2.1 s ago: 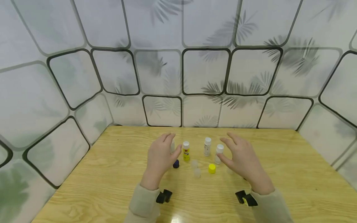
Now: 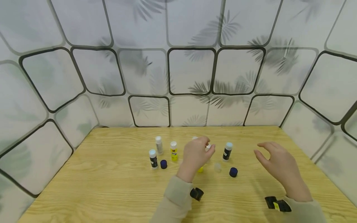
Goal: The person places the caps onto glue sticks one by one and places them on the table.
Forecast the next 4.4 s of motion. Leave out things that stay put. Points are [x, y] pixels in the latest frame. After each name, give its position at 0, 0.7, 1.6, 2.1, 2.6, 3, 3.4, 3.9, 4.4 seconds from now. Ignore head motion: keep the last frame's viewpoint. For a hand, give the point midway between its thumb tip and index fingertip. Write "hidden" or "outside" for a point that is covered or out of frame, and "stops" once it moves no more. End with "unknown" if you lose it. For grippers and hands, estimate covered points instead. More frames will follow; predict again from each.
dark blue glue stick: [227, 152] [227, 152] [229, 151] [228, 151] [231, 147] [215, 148] [195, 150] [186, 149] [179, 147]
left hand: [212, 143] [230, 144] [231, 152] [230, 152] [233, 150] [216, 152] [196, 153] [187, 150] [181, 148]
right hand: [255, 149] [256, 149] [257, 148] [258, 149] [258, 149] [255, 149] [244, 144] [228, 139] [225, 158]

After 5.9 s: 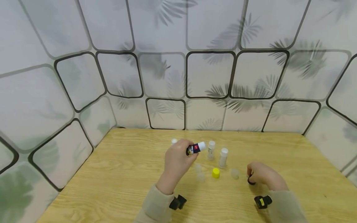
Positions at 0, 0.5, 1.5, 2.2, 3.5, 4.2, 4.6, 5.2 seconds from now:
dark blue cap: [252, 180] [248, 154] [222, 142] [214, 142] [211, 146] [211, 146] [209, 148] [208, 148]
right hand: [249, 177] [247, 153] [224, 140] [215, 140] [213, 143] [212, 143] stops

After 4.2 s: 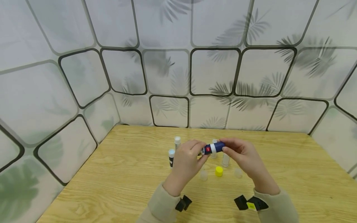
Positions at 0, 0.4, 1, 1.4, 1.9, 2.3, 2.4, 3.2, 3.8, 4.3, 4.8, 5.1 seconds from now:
dark blue glue stick: [206, 149] [207, 151] [207, 151] [206, 151] [206, 150] [207, 149] [207, 149] [210, 149] [210, 149] [212, 149] [223, 144] [238, 139]
dark blue cap: [219, 147] [217, 148] [216, 148] [216, 148] [216, 148] [217, 147] [217, 146] [222, 143] [222, 139] [223, 139] [235, 134] [250, 130]
right hand: [221, 144] [219, 145] [218, 145] [218, 144] [217, 144] [218, 143] [219, 142] [224, 138] [214, 142] [217, 142] [228, 137] [243, 134]

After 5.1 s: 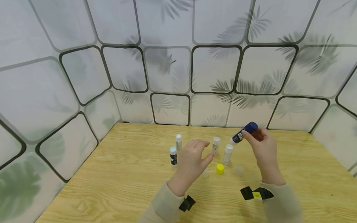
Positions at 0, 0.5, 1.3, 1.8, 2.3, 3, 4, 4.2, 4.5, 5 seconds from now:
dark blue glue stick: [239, 137] [256, 139] [260, 149] [260, 152] [262, 151] stops
dark blue cap: [251, 128] [263, 131] [264, 141] [265, 143] stops
left hand: [211, 149] [211, 149] [212, 151] [213, 152] [213, 153] [213, 153] [213, 153] [211, 153] [211, 152] [222, 149]
right hand: [244, 131] [258, 132] [262, 143] [262, 144] [265, 144] [265, 143] [267, 126] [262, 128] [260, 132] [261, 135]

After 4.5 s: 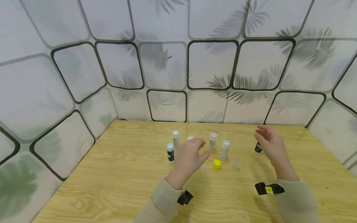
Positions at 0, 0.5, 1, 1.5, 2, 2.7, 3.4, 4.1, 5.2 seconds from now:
white glue stick: [224, 150] [224, 150] [224, 150] [226, 148] [226, 149] [227, 142] [215, 143] [208, 144] [207, 144]
left hand: [208, 148] [219, 145] [229, 141] [227, 143] [227, 148] [229, 142] [216, 143] [208, 145] [207, 145]
right hand: [256, 128] [257, 131] [258, 132] [257, 131] [256, 131] [256, 132] [253, 133] [234, 149] [232, 165]

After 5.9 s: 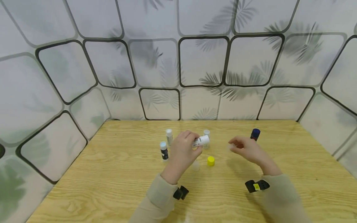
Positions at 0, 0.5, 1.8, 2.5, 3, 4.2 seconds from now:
white glue stick: [200, 141] [200, 142] [206, 146] stops
clear plastic cap: [231, 147] [231, 140] [219, 144] [218, 144] [216, 142] [215, 143]
left hand: [200, 142] [201, 142] [205, 145] stops
right hand: [229, 145] [231, 137] [217, 141] stops

